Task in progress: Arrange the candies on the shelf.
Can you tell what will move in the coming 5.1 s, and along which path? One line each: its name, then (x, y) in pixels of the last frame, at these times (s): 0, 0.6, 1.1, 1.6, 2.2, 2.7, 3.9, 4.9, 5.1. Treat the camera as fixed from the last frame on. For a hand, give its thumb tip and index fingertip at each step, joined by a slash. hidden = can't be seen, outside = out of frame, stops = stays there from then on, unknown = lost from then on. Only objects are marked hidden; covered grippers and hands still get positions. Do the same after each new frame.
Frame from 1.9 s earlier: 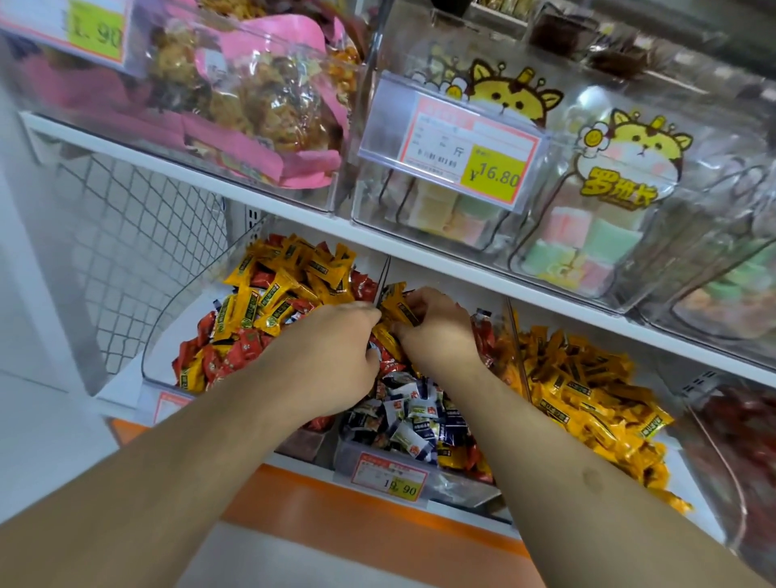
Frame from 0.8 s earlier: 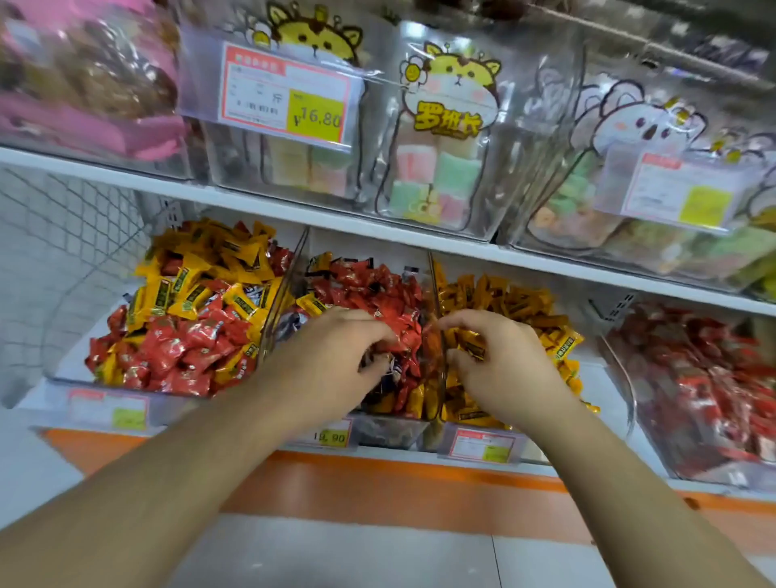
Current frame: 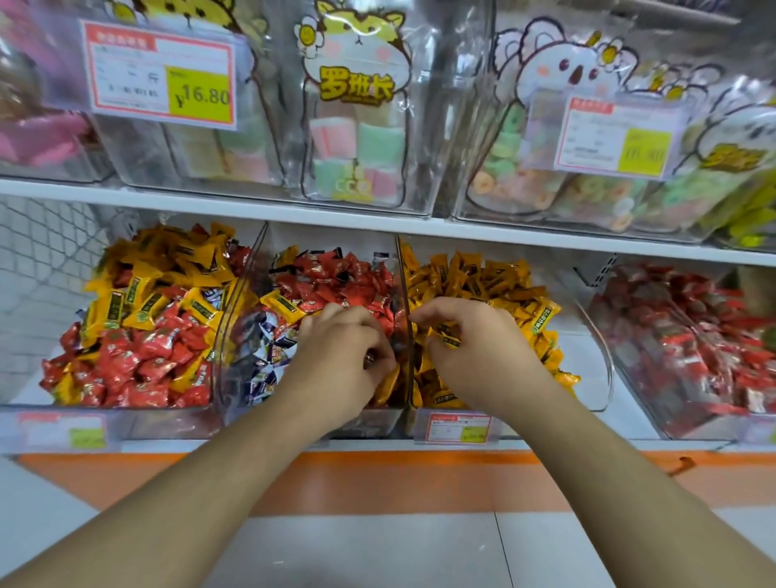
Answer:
yellow wrapped candy: (444, 337) (417, 328) hidden hidden hidden hidden hidden hidden hidden
yellow wrapped candy: (386, 384) (390, 311) (441, 319) hidden hidden hidden hidden hidden hidden
yellow wrapped candy: (281, 307) (281, 307) (281, 307) (281, 307) (279, 306) (373, 289) hidden hidden hidden
yellow wrapped candy: (285, 257) (285, 257) (285, 257) (285, 257) (285, 257) (285, 257) (288, 260) (376, 286) (491, 325)
left hand: (397, 357)/(392, 365) (361, 297)/(372, 294) (265, 311)/(260, 257) (247, 332)/(240, 256) (248, 328)/(246, 268) (246, 310)/(248, 259) (243, 340)/(235, 268) (244, 340)/(234, 268) (249, 346)/(231, 273)
right hand: (430, 335)/(409, 314) (373, 319)/(376, 294) (416, 329)/(406, 297) (287, 317)/(282, 282) (269, 317)/(281, 291) (376, 299)/(386, 279) (301, 269)/(283, 267) (378, 287)/(373, 276) (466, 328)/(459, 301)

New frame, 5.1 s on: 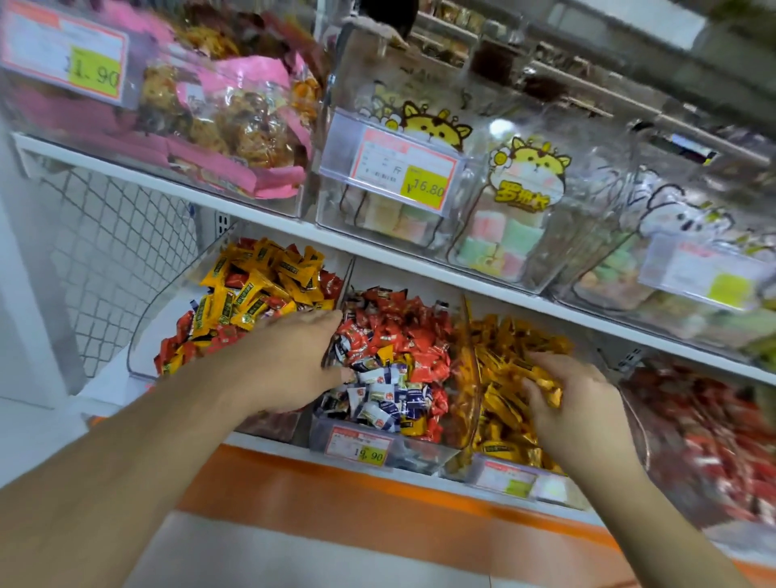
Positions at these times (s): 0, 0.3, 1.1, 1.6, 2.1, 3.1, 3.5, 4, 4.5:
yellow wrapped candy: (386, 354) (386, 354) (477, 348) (500, 364) (488, 366) hidden hidden hidden hidden
yellow wrapped candy: hidden hidden hidden hidden (416, 351) (517, 367) hidden hidden hidden
yellow wrapped candy: hidden hidden hidden hidden hidden hidden (423, 368) (411, 374) (466, 364)
left hand: (352, 366)/(341, 299) (347, 367)/(345, 307) (380, 359)/(380, 293) (419, 359)/(403, 355) (403, 333)/(411, 344) (428, 377)/(432, 363) (403, 360)/(409, 334) (418, 371)/(419, 357) (459, 353)/(459, 347)
right hand: (530, 389)/(526, 364) (420, 352)/(408, 331) (501, 338)/(507, 342) (493, 371)/(489, 347) (487, 376)/(479, 352) (510, 369)/(515, 343) (502, 368)/(505, 339) (500, 372)/(503, 343) (465, 376)/(467, 341)

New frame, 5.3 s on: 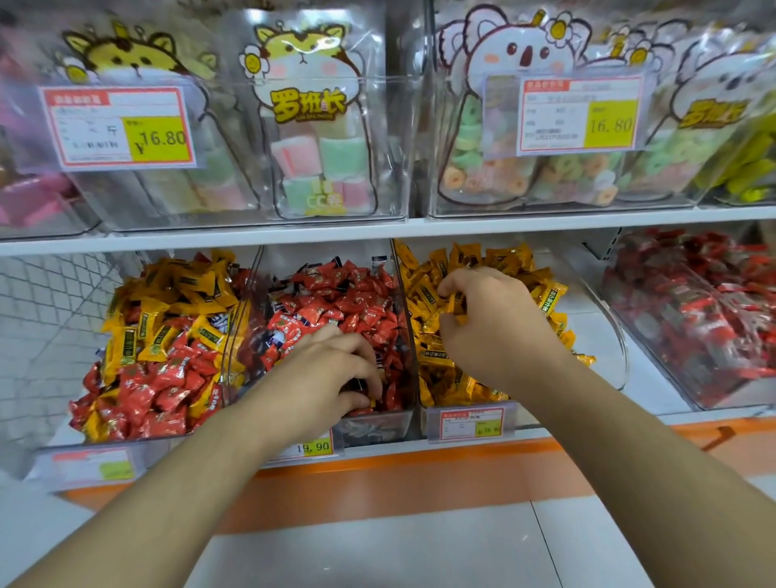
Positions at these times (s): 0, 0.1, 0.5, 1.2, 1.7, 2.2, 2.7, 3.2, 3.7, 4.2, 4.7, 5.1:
yellow wrapped candy: hidden hidden hidden hidden (344, 391) (342, 390) (338, 330) (459, 298) hidden hidden hidden hidden
yellow wrapped candy: hidden hidden hidden hidden hidden hidden hidden hidden hidden (312, 310) (451, 302) hidden
left hand: (376, 400)/(381, 396) (377, 401)/(381, 396) (361, 345)/(365, 349) (350, 353)/(359, 344) (318, 376)/(331, 374) (351, 392)/(361, 385) (320, 307)/(323, 308) (313, 342)/(316, 339) (322, 347)/(318, 351) (275, 289)/(282, 293) (330, 329)/(331, 317) (260, 351)/(255, 294)
right hand: (446, 309)/(442, 281) (444, 311)/(441, 280) (436, 312)/(428, 281) (468, 293)/(481, 269) (410, 331)/(400, 307) (415, 330)/(404, 306) (399, 331)/(379, 302) (468, 293)/(479, 263) (437, 301)/(434, 280) (407, 317)/(398, 296) (457, 308)/(466, 273) (373, 340)/(359, 297)

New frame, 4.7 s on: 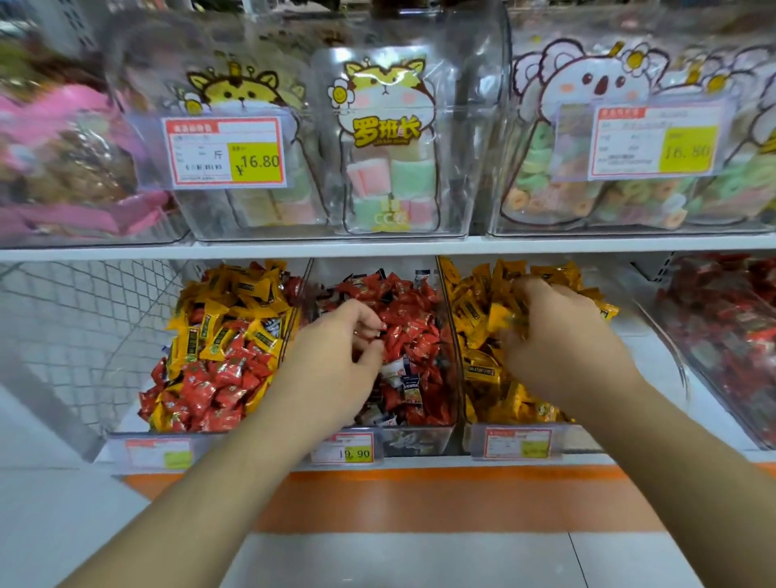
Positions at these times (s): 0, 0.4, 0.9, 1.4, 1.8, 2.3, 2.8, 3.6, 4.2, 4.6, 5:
yellow wrapped candy: hidden hidden hidden hidden hidden (309, 373) (309, 373) (349, 347) (487, 315) hidden hidden
left hand: (381, 339)/(383, 328) (312, 356)/(309, 302) (316, 364)/(308, 306) (319, 367)/(309, 307) (314, 371)/(310, 312) (313, 370)/(308, 315) (314, 368)/(310, 317) (351, 319)/(351, 324) (329, 355)/(333, 333) (338, 366)/(335, 361) (335, 369)/(334, 365)
right hand: (506, 325)/(515, 291) (422, 353)/(409, 310) (343, 401)/(337, 355) (369, 371)/(345, 342) (361, 384)/(333, 344) (362, 367)/(327, 341) (365, 370)/(346, 377) (375, 336)/(372, 315) (497, 308)/(503, 286) (459, 324)/(454, 292) (445, 333)/(434, 304)

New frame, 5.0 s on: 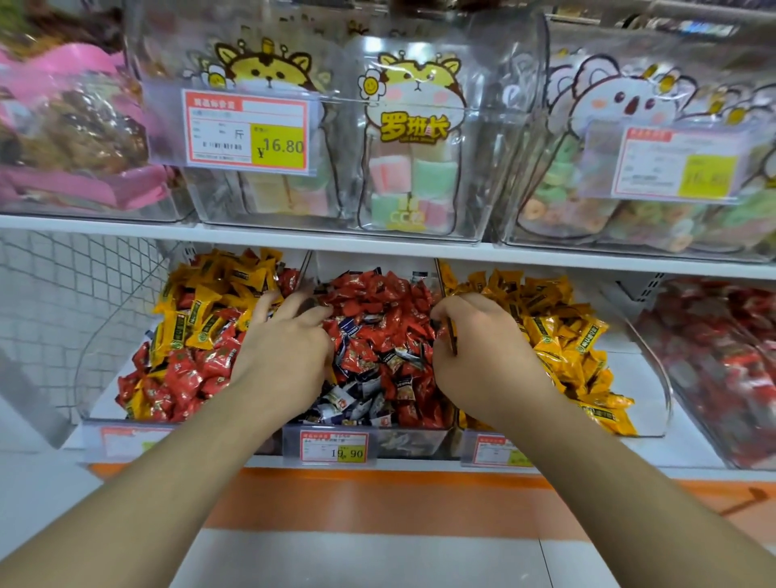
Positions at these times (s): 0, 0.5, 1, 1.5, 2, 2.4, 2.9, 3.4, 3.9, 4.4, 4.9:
yellow wrapped candy: (329, 370) (355, 339) (437, 308) hidden hidden hidden hidden hidden hidden hidden hidden
yellow wrapped candy: hidden hidden hidden hidden hidden (210, 294) (248, 283) (434, 311) hidden hidden hidden
yellow wrapped candy: hidden hidden hidden hidden hidden hidden (232, 323) (374, 365) (379, 344) (453, 295) hidden
left hand: (328, 366)/(326, 361) (343, 317)/(348, 326) (371, 317)/(377, 318) (302, 339)/(311, 311) (215, 307)/(205, 268) (206, 294)/(217, 275) (242, 300)/(247, 290) (387, 345)/(382, 309) (388, 319)/(379, 322) (361, 320)/(358, 312) (253, 313)/(251, 288)
right hand: (444, 337)/(435, 307) (421, 343)/(411, 296) (442, 323)/(436, 302) (425, 340)/(439, 291) (379, 360)/(380, 311) (366, 362)/(358, 319) (352, 359)/(346, 303) (449, 311)/(469, 341) (394, 372)/(412, 324) (468, 324)/(475, 309) (412, 356)/(412, 323)

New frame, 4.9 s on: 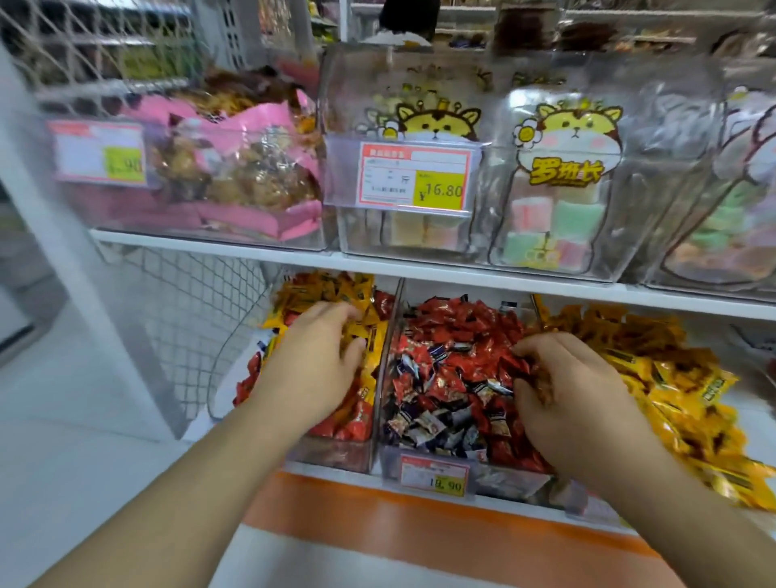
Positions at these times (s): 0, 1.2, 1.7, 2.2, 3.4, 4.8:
yellow wrapped candy: hidden (339, 313) (485, 385) hidden hidden hidden
yellow wrapped candy: hidden hidden (451, 370) (485, 386) (573, 373) hidden
left hand: (363, 335)/(361, 311) (355, 311)/(361, 297) (487, 358)/(488, 338) (496, 380)/(505, 365) (354, 354)/(371, 328) (406, 328)/(408, 322)
right hand: (519, 392)/(518, 357) (516, 394)/(504, 358) (471, 407)/(476, 369) (623, 367)/(653, 345) (561, 394)/(559, 358) (627, 356)/(659, 347)

